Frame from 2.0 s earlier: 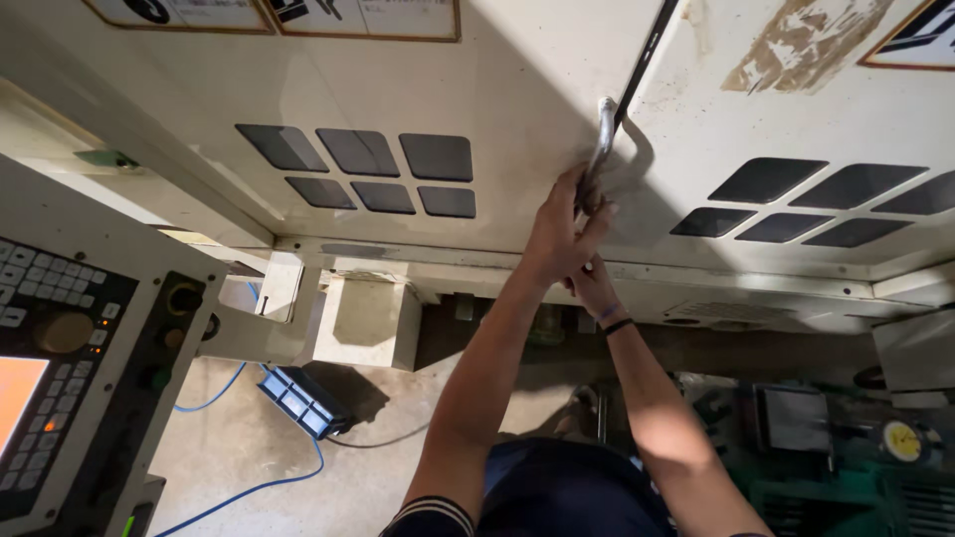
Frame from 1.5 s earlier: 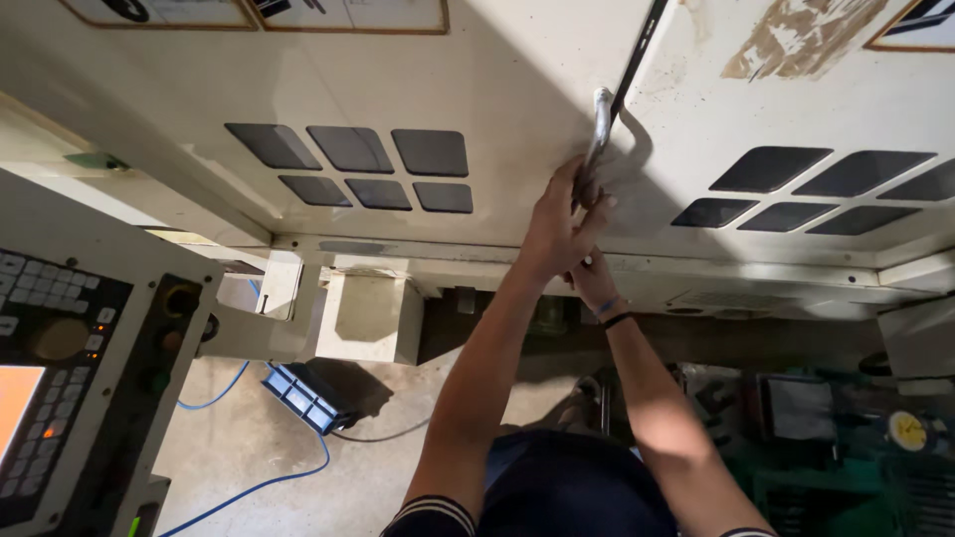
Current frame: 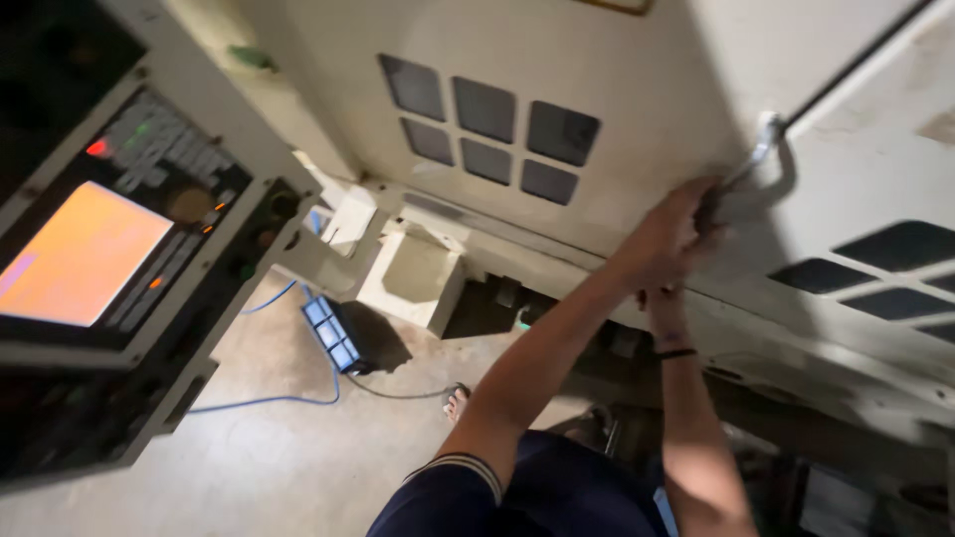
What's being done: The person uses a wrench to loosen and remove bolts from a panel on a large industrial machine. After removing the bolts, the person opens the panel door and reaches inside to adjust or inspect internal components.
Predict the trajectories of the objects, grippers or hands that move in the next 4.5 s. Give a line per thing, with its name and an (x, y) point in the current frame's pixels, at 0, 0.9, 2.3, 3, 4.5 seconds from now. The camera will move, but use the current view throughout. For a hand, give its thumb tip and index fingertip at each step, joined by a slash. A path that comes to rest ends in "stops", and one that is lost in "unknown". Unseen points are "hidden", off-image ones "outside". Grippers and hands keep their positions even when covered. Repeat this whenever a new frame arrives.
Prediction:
bunch of thin metal rods: (643, 298) (640, 294) (673, 281) (653, 265) (671, 248)
left hand: (726, 233)/(715, 175) (719, 229)/(706, 174) (724, 221)/(709, 159) (705, 201)/(692, 154) (698, 188)/(683, 143)
right hand: (647, 266)/(643, 278) (643, 264)/(639, 271) (729, 262)/(705, 246) (687, 226)/(672, 206) (715, 201)/(687, 214)

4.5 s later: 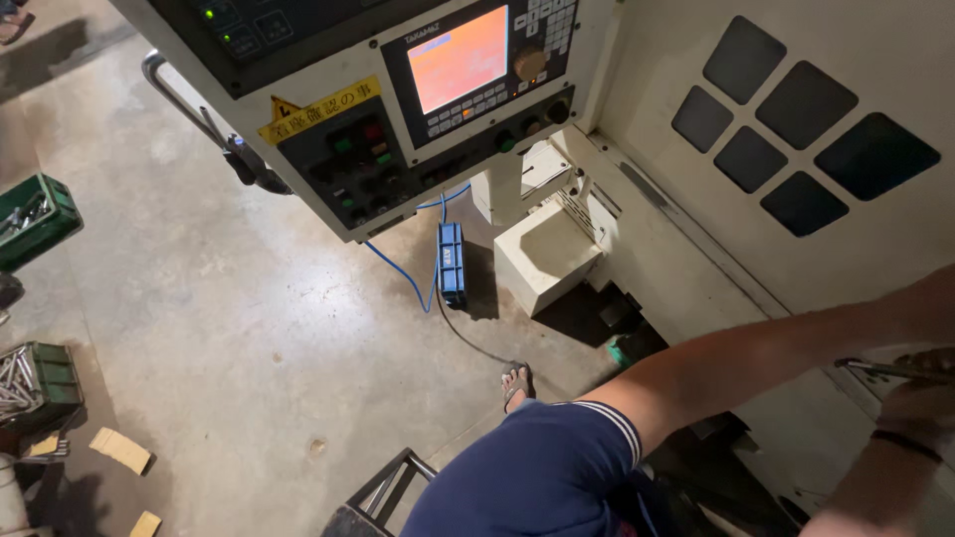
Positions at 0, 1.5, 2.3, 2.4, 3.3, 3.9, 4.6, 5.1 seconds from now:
cream sliding machine door with metal handle: (910, 98) (910, 98) (910, 98) (908, 114) outside outside stops
bunch of thin metal rods: (889, 371) (885, 363) (871, 374) (875, 381) (869, 403) (866, 418) (869, 425) (867, 425)
right hand: outside/(943, 353) outside/(939, 343) outside (952, 367)/outside (886, 411)/(896, 402) (895, 412)/(911, 403) (901, 415)/(893, 409) (904, 416)/(916, 404)

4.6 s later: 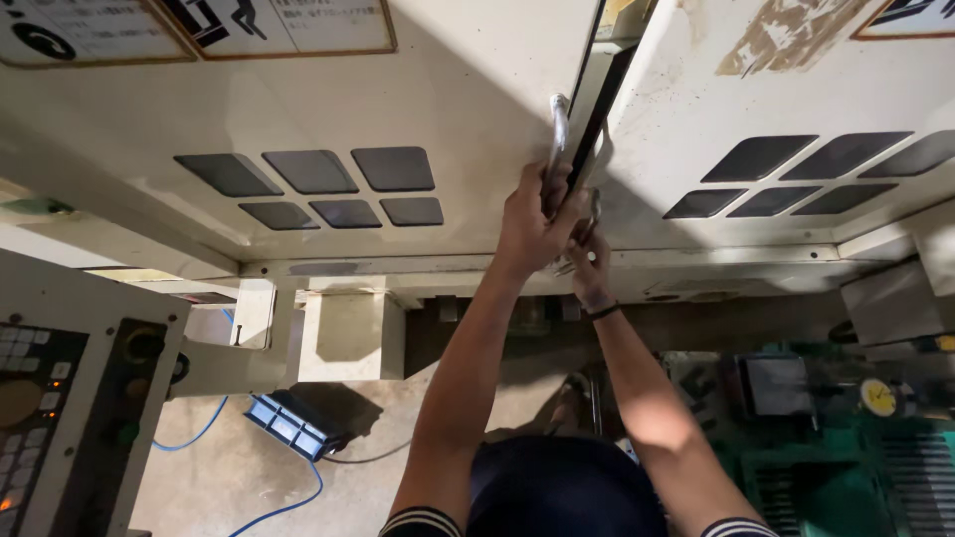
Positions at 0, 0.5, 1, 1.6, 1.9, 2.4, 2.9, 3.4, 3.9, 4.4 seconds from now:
right hand: (570, 241)/(566, 240) (570, 242)/(567, 224) (569, 240)/(563, 233) (568, 241)/(565, 240) (568, 241)/(565, 233) (566, 240)/(565, 228) (565, 240)/(563, 218) (568, 242)/(563, 227) stops

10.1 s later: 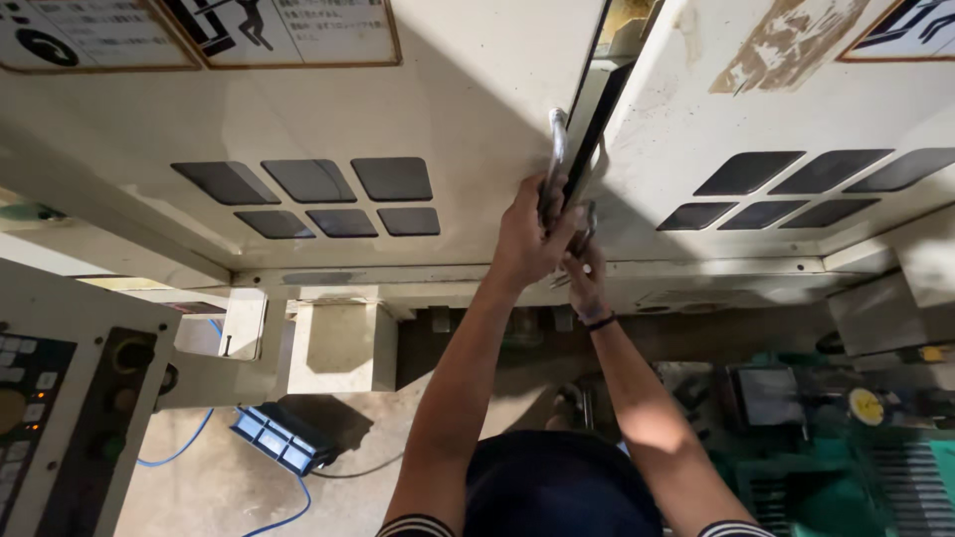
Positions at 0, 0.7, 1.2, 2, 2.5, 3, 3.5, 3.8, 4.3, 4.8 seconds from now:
cream sliding machine door with metal handle: (379, 137) (378, 131) (371, 126) (328, 145) (328, 151) (331, 154) (334, 147) (346, 140) (370, 137) (376, 134)
bunch of thin metal rods: (566, 276) (565, 271) (563, 266) (555, 245) (546, 258) (544, 261) (543, 262) (562, 250) (565, 267) (567, 269)
left hand: (579, 210)/(556, 179) (576, 202)/(549, 170) (572, 199)/(548, 170) (544, 185)/(512, 146) (541, 193)/(513, 146) (539, 193)/(508, 148) (544, 192)/(522, 154) (550, 188)/(523, 150) (570, 199)/(542, 170) (572, 198)/(546, 166)
right hand: (567, 255)/(565, 238) (564, 247)/(563, 249) (563, 243)/(559, 231) (546, 218)/(545, 214) (539, 224)/(542, 222) (540, 227)/(543, 231) (542, 230)/(541, 230) (554, 223)/(555, 219) (565, 244)/(562, 240) (568, 246)/(566, 244)

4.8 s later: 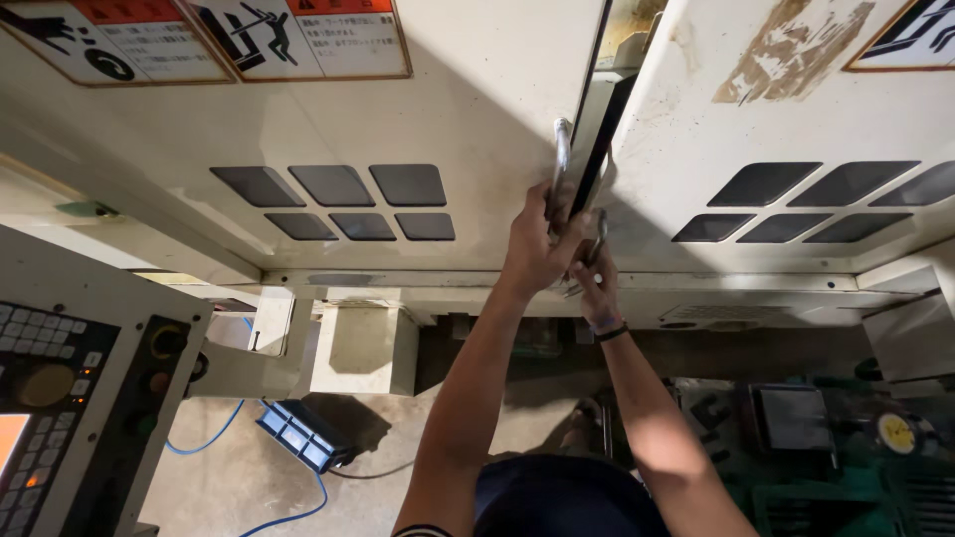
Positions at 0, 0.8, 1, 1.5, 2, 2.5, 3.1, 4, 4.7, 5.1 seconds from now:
right hand: (580, 263)/(579, 261) (580, 264)/(577, 261) (576, 263)/(576, 258) (578, 265)/(580, 263) (577, 264)/(575, 247) (576, 263)/(577, 245) (575, 263)/(575, 252) (577, 264)/(574, 247) (577, 265)/(575, 251) (576, 263)/(577, 239)

